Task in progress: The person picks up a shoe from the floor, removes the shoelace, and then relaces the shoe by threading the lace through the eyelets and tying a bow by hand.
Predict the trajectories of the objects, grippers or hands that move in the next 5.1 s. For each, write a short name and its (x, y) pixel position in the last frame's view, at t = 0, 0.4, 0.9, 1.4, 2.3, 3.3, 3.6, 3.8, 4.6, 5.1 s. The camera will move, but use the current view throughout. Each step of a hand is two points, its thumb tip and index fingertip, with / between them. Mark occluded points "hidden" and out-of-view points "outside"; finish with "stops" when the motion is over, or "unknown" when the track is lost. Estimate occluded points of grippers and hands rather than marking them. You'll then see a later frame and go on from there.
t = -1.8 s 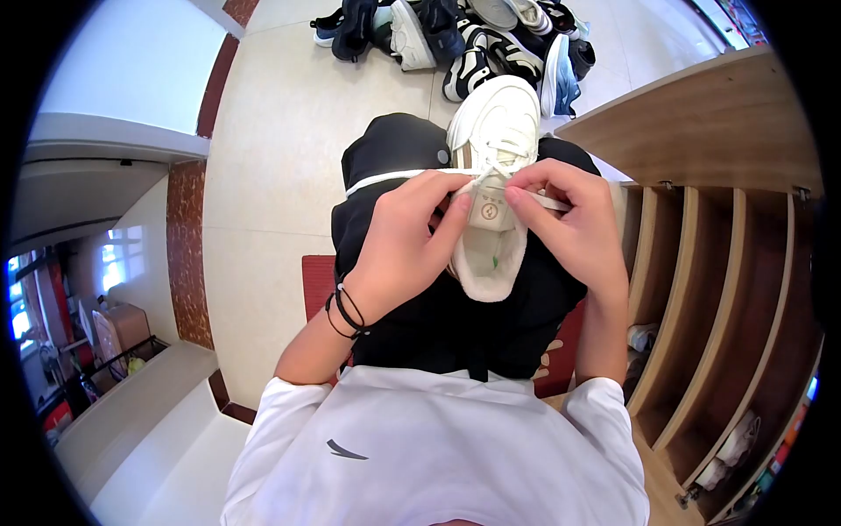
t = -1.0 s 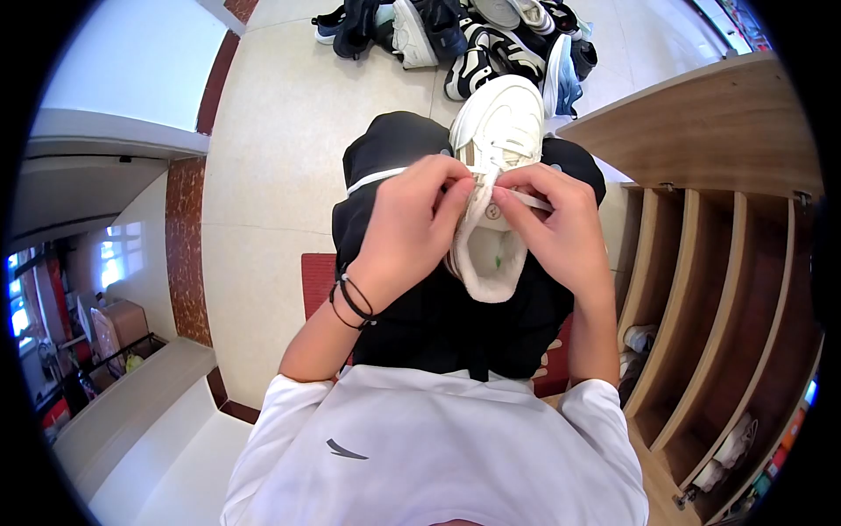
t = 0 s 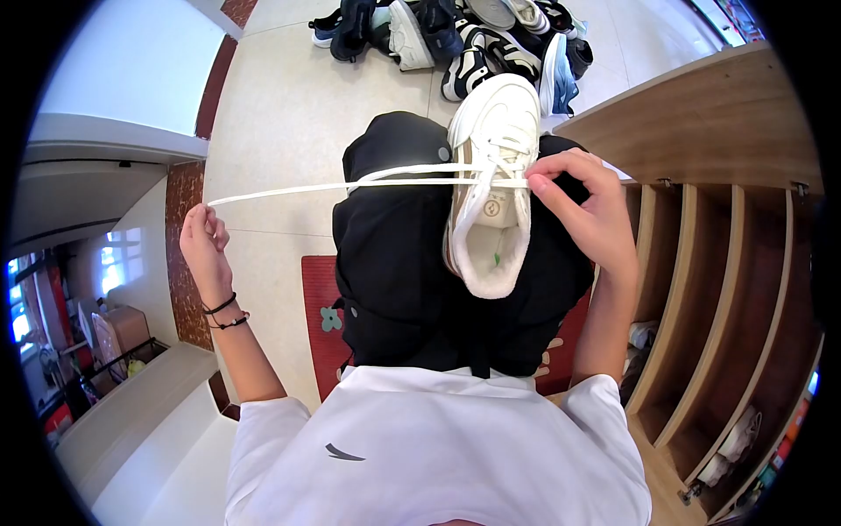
white sneaker: (491, 184) (491, 184) (491, 184) (491, 184) (491, 184) (491, 184) (491, 184) (491, 184) (508, 169) (506, 168)
white shoelace: (484, 174) (483, 173) (483, 173) (458, 163) (483, 155) (511, 151) (515, 158) (514, 159) (511, 163) (514, 171)
left hand: (202, 207)/(209, 208) (200, 219)/(207, 219) (215, 222)/(221, 223) (293, 189)/(298, 179) (361, 104)/(375, 97) (513, 166)/(519, 140) (507, 179)/(506, 167) (503, 187)/(504, 175) (520, 198)/(510, 192) (524, 207)/(521, 197)
right hand: (533, 183)/(535, 174) (524, 181)/(528, 172) (523, 180)/(524, 167) (476, 175)/(484, 167) (549, 140)/(535, 133) (527, 160)/(528, 141) (530, 190)/(538, 170) (509, 226)/(530, 195) (539, 210)/(536, 192) (545, 201)/(536, 190)

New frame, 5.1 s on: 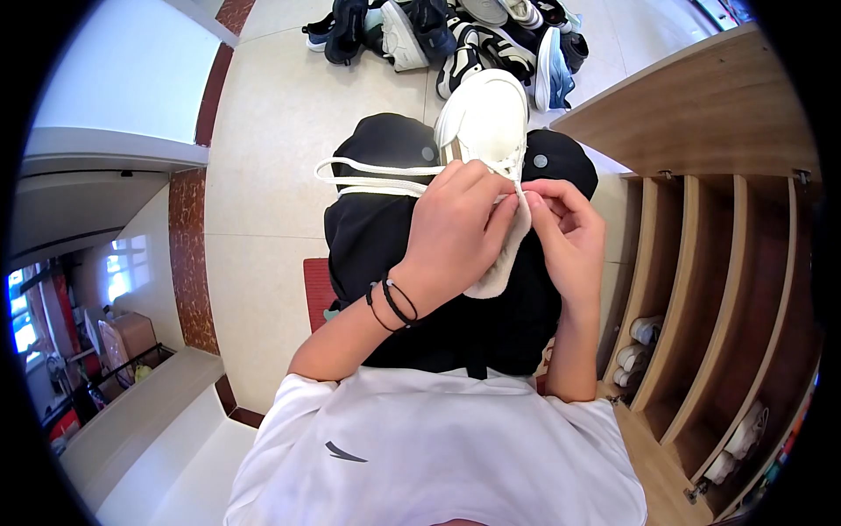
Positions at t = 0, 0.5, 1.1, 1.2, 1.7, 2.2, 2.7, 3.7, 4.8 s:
white sneaker: (490, 164) (484, 183) stops
white shoelace: (499, 167) (490, 178) (491, 175) (490, 175) (492, 174) (491, 170) (493, 171) (474, 178) (484, 180)
left hand: (511, 203)/(507, 193) (415, 160)/(431, 144) (399, 143)/(412, 112) (416, 153)/(428, 120) (456, 183)/(466, 163) (434, 191)/(425, 184) (467, 217)/(453, 195) (458, 208)/(456, 190) (214, 198)/(224, 197)
right hand: (533, 196)/(524, 185) (609, 196)/(601, 195) (632, 225)/(625, 227) (631, 230)/(624, 233) (607, 249)/(603, 251) (629, 264)/(623, 256) (695, 249)/(690, 235) (477, 206)/(480, 197) (547, 203)/(543, 184)

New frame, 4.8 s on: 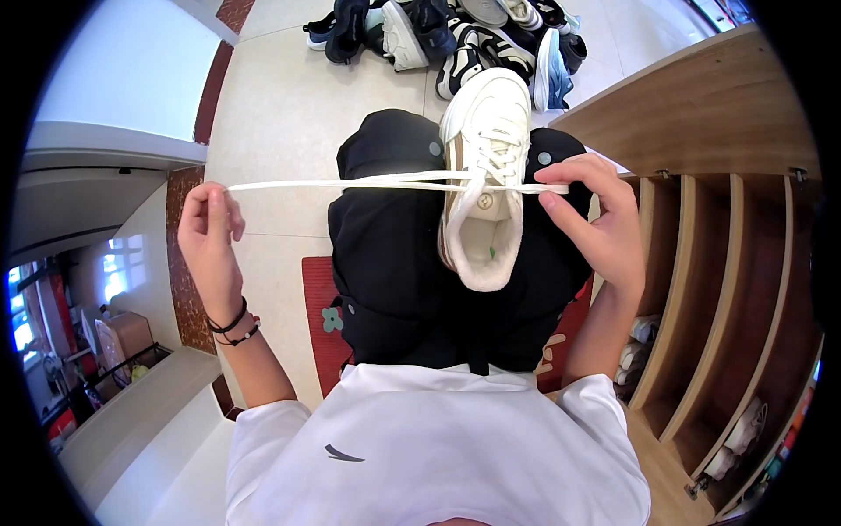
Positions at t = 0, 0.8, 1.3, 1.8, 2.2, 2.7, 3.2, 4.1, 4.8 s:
left hand: (217, 190)/(226, 190) (185, 222)/(195, 222) (323, 203)/(323, 188) (459, 194)/(448, 185) (447, 174)/(454, 145) (416, 173)/(432, 158) (213, 188)/(210, 199) (371, 190)/(385, 176) (510, 221)/(505, 217)
right hand: (550, 197)/(546, 179) (527, 199)/(527, 185) (511, 213)/(503, 191) (490, 204)/(493, 185) (497, 201)/(504, 178) (495, 205)/(504, 181) (496, 206)/(504, 181) (515, 217)/(528, 198) (530, 215)/(530, 198)

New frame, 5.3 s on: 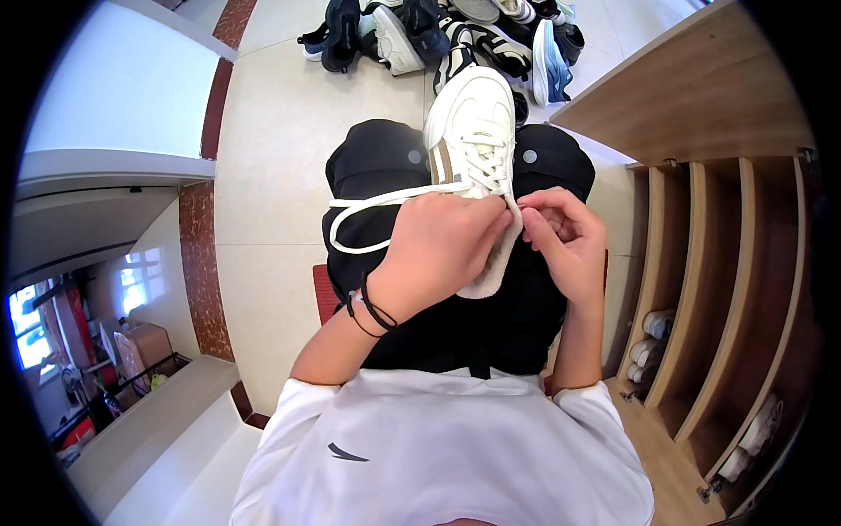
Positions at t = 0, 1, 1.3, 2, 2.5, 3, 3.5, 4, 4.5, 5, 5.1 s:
white sneaker: (476, 179) (471, 183) (471, 183) (471, 183) (471, 183) (472, 184) (465, 183) (460, 183) (465, 204) stops
white shoelace: (481, 179) (478, 183) (481, 185) (485, 183) (488, 176) (487, 171) (483, 174) (470, 175) (477, 174) (524, 120) (560, 119)
left hand: (501, 222)/(487, 225) (395, 144)/(414, 135) (430, 182)/(441, 152) (443, 201)/(452, 183) (468, 212)/(480, 195) (467, 218)/(480, 190) (463, 213)/(468, 186) (434, 196)/(426, 189) (439, 209)/(435, 189) (507, 129)/(522, 134) (543, 150)/(547, 151)
right hand: (525, 213)/(521, 204) (653, 219)/(644, 215) (660, 237)/(653, 233) (652, 253)/(645, 253) (634, 235)/(638, 227) (511, 215)/(514, 198) (516, 200)/(516, 211) (517, 212)/(525, 212) (513, 222)/(509, 202) (581, 104)/(545, 102) (566, 77)/(525, 78)

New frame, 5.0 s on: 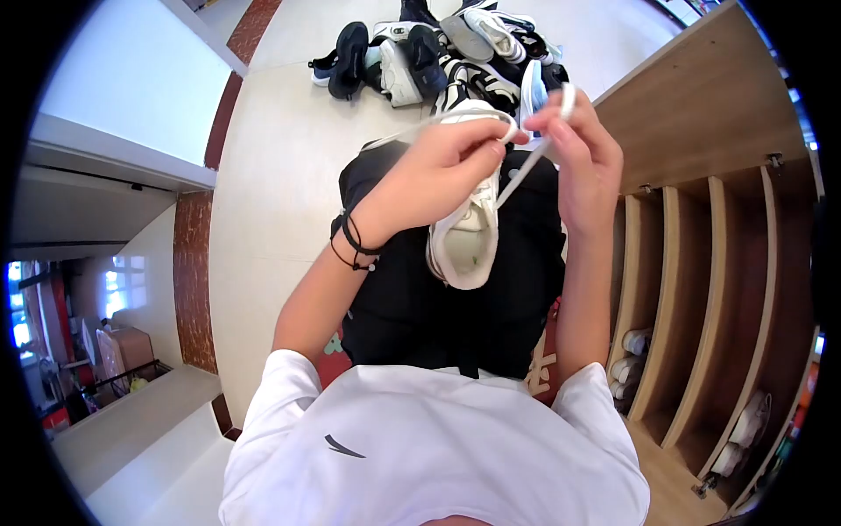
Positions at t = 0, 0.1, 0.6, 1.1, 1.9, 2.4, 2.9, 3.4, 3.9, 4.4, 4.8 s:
white shoelace: (513, 135) (538, 133) (522, 133) (493, 155) (483, 152) (475, 160) (470, 198) stops
left hand: (500, 142)/(510, 148) (526, 156)/(529, 160) (541, 119)/(533, 141) (526, 117)/(516, 124) (501, 98)/(507, 124) (427, 82)/(447, 104) (326, 154)/(334, 187) (449, 210)/(450, 186) (414, 206)/(412, 201) (483, 212)/(468, 196) (459, 206)/(450, 194)
right hand: (552, 122)/(528, 122) (541, 102)/(514, 104) (550, 151)/(536, 162) (482, 199)/(476, 200) (486, 165)/(509, 170) (568, 166)/(561, 174) (597, 221)/(597, 221) (504, 211)/(511, 200) (527, 219)/(539, 232) (494, 199)/(467, 186) (476, 217)/(480, 204)

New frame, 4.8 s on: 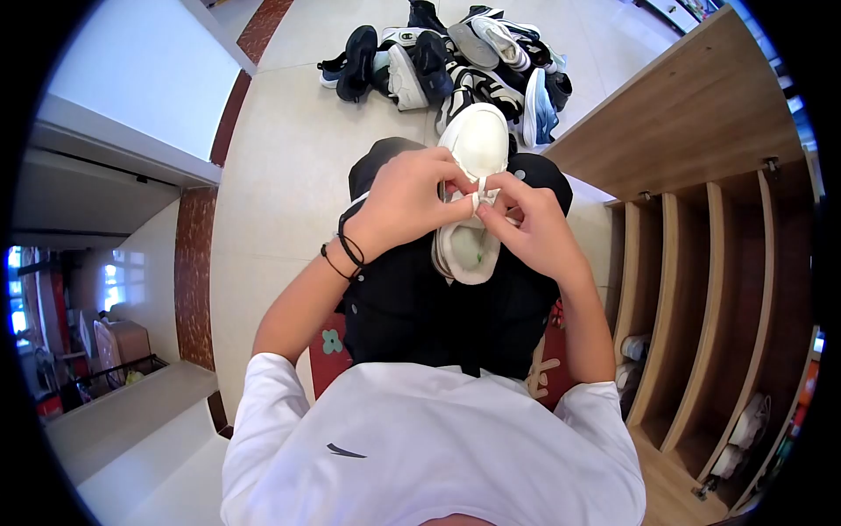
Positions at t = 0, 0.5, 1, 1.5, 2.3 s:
white sneaker: (470, 192) (470, 192) (470, 192) (470, 192) (529, 192)
white shoelace: (481, 195) (471, 193) (477, 198) (475, 197) (541, 189)
left hand: (467, 199)/(458, 188) (424, 180)/(421, 173) (443, 186)/(410, 187) (433, 188)/(404, 188) (503, 195)/(497, 186)
right hand: (483, 209)/(486, 198) (516, 204)/(525, 216) (546, 217)/(551, 225) (554, 222)/(557, 216) (480, 279)/(540, 238)

